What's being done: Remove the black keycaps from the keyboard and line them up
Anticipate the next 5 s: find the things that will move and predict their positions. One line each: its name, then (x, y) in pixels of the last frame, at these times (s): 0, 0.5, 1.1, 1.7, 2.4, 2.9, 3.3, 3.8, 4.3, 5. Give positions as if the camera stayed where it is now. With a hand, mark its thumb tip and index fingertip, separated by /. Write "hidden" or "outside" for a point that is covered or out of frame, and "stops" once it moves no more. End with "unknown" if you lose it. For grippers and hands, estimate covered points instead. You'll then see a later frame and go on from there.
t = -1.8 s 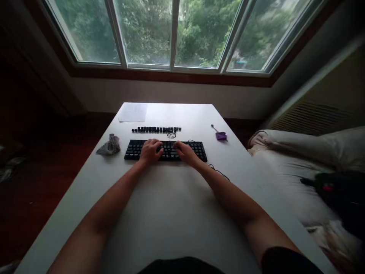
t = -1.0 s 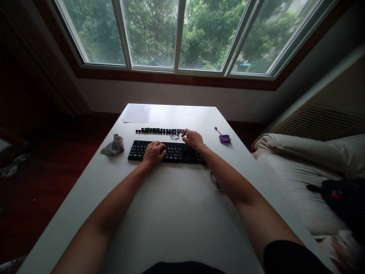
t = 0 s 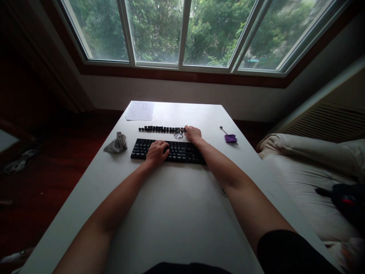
wire keycap puller: (186, 128) (190, 127) (201, 136) (199, 139) (200, 143) (189, 149) (192, 149) (199, 140) (188, 144) (186, 141)
left hand: (169, 150)/(170, 147) (169, 150)/(170, 148) (169, 150)/(170, 148) (169, 150)/(170, 148) (174, 153)/(175, 149) (178, 156)/(180, 152) (179, 156)/(180, 153) (175, 156)/(177, 149) stops
right hand: (186, 133)/(186, 131) (190, 130)/(188, 131) (201, 136)/(201, 136) (199, 140)/(200, 141) (202, 143)/(201, 144) (189, 151)/(189, 150) (192, 148)/(192, 149) (205, 137)/(200, 138) (183, 147)/(183, 147) (184, 146)/(183, 142)

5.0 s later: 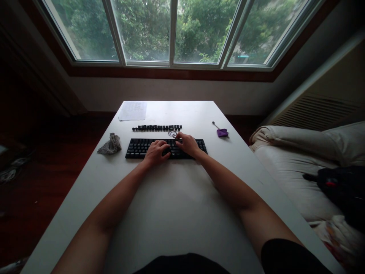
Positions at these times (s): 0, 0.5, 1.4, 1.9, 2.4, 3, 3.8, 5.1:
wire keycap puller: (179, 138) (184, 127) (188, 127) (201, 130) (198, 133) (192, 135) (200, 135) (178, 145)
black keycap: (176, 139) (182, 129) stops
right hand: (177, 142)/(176, 139) (183, 132)/(182, 129) (188, 131)/(187, 129) (199, 131)/(197, 133) (196, 134)/(195, 133) (193, 137)/(191, 136) (199, 138)/(200, 137) (176, 147)/(178, 147)

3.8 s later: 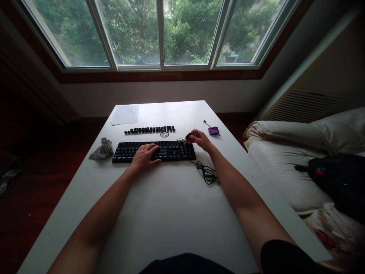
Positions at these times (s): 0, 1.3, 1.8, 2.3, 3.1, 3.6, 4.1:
wire keycap puller: (190, 134) (168, 145) (173, 145) (173, 144) (166, 150) (167, 150) (178, 135)
black keycap: hidden hidden hidden hidden hidden (165, 151) (175, 135)
right hand: (188, 137)/(190, 136) (166, 148)/(169, 147) (172, 144)/(174, 143) (174, 146)/(174, 142) (168, 154)/(164, 151) (167, 154)/(164, 150) (177, 137)/(176, 135)

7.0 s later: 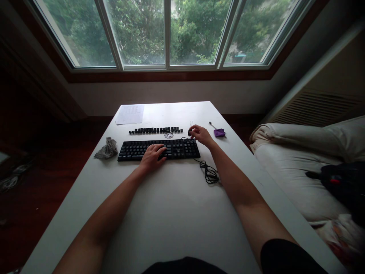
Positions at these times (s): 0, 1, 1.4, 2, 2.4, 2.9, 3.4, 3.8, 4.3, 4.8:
wire keycap puller: (191, 132) (196, 133) (174, 143) (172, 145) (177, 141) (169, 148) (168, 149) (169, 149) (187, 129) (186, 128)
black keycap: hidden hidden hidden hidden hidden hidden hidden (165, 151) (187, 131) (185, 130)
right hand: (189, 133)/(189, 132) (195, 136)/(197, 134) (172, 148)/(175, 144) (169, 149)/(172, 145) (175, 143)/(175, 144) (170, 151)/(168, 149) (166, 153)/(165, 149) (167, 152)/(166, 149) (187, 131)/(188, 129) (186, 132)/(185, 129)

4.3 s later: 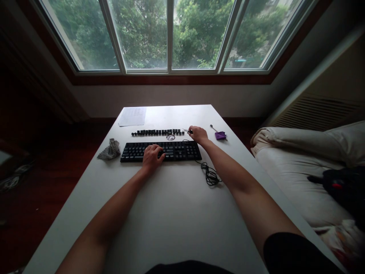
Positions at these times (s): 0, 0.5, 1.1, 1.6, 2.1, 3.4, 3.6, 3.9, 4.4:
wire keycap puller: (189, 132) (187, 130) (187, 130) (188, 126) hidden (197, 138) (197, 138) (200, 137) (202, 135)

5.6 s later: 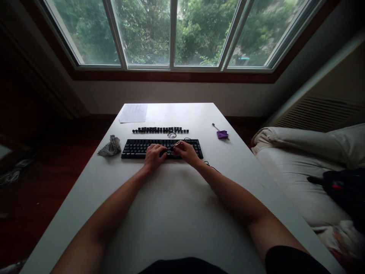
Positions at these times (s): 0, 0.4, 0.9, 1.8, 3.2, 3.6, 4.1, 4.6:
wire keycap puller: (176, 145) (177, 144) (178, 144) (179, 139) (193, 128) (202, 128) (204, 132) (202, 134)
black keycap: hidden hidden hidden (176, 139) (191, 131) stops
left hand: (166, 153)/(167, 150) (167, 154)/(167, 149) (160, 149)/(161, 147) stops
right hand: (174, 148)/(175, 147) (175, 147)/(176, 147) (179, 140)/(178, 143) (177, 141)/(177, 138) (193, 131)/(193, 128) (201, 129)/(199, 130) (203, 131)/(203, 130) (200, 133)/(199, 133)

